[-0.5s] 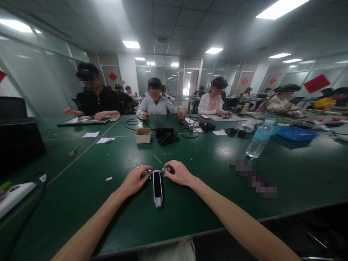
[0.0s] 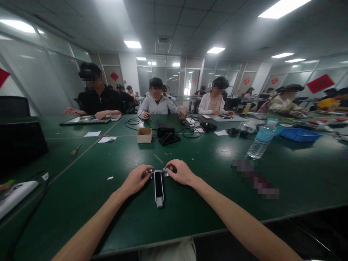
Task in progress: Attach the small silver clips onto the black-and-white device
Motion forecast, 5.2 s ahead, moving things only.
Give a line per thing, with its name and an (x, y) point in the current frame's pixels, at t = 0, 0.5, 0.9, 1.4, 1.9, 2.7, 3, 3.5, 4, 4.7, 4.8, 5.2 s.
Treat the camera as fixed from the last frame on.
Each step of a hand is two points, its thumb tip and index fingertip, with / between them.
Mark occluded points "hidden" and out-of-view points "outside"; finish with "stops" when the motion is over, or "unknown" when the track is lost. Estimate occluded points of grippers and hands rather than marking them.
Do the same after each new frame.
right hand: (167, 173)/(165, 170) (166, 173)/(165, 171) (191, 158)/(190, 157) (157, 170)/(157, 172) (157, 173)/(159, 173) (165, 173)/(164, 172) stops

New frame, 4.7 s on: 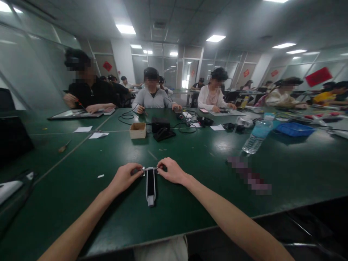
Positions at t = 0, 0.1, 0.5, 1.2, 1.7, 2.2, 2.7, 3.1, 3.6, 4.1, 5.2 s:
small silver clip: (144, 170) (143, 171) (143, 172) (142, 173) (142, 173) (142, 173) (142, 172) (141, 172) (141, 172) (141, 172) (138, 176)
left hand: (143, 172)/(143, 170) (143, 172)/(143, 170) (142, 172)/(143, 173) (142, 172)/(142, 173) (141, 173)/(142, 173) (141, 174)/(142, 172) (141, 174)/(142, 172) (142, 174)/(141, 173) (141, 173)/(141, 172) (142, 173)/(142, 172) (134, 167)/(136, 168)
right hand: (158, 170)/(157, 169) (158, 170)/(157, 169) (158, 171)/(157, 170) (158, 171)/(157, 170) (158, 171)/(157, 170) (158, 171)/(157, 170) (163, 165)/(162, 162) (227, 166)/(243, 164) (234, 168)/(247, 166) unknown

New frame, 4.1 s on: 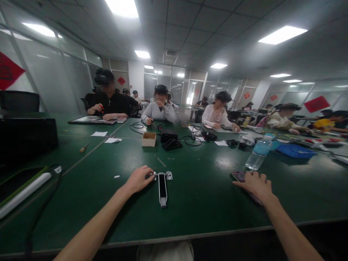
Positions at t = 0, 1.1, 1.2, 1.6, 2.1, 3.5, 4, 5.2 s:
black-and-white device: (163, 189) (164, 187) (165, 184) (201, 157) hidden hidden (214, 160) (219, 159)
small silver clip: (154, 175) (152, 178) (153, 178) (192, 153) (207, 155) stops
left hand: (155, 176)/(154, 176) (148, 170)/(149, 171) (147, 170)/(149, 171) (148, 173)/(149, 174) stops

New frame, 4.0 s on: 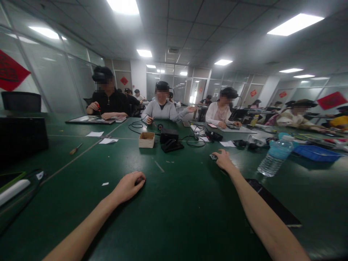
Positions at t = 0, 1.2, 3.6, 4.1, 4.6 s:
black-and-white device: (220, 164) (225, 163) (228, 164) (221, 157) (221, 159)
small silver clip: (213, 157) (213, 158) (214, 158) (209, 159) (205, 160)
right hand: (219, 160)/(212, 154) (227, 159)/(225, 155) (221, 160)/(225, 163) (216, 158)/(221, 162) (218, 162)/(219, 161)

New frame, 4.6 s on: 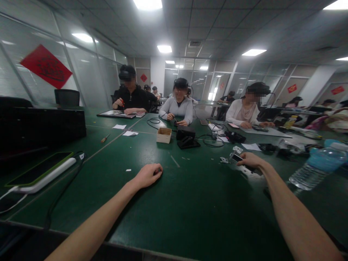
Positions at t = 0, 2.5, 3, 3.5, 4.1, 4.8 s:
black-and-white device: (242, 161) (252, 163) (257, 160) (227, 164) (184, 170) (174, 187)
small silver clip: (238, 150) (231, 163) stops
right hand: (238, 164)/(240, 163) (247, 157)/(248, 161) (255, 165)/(258, 159) unknown

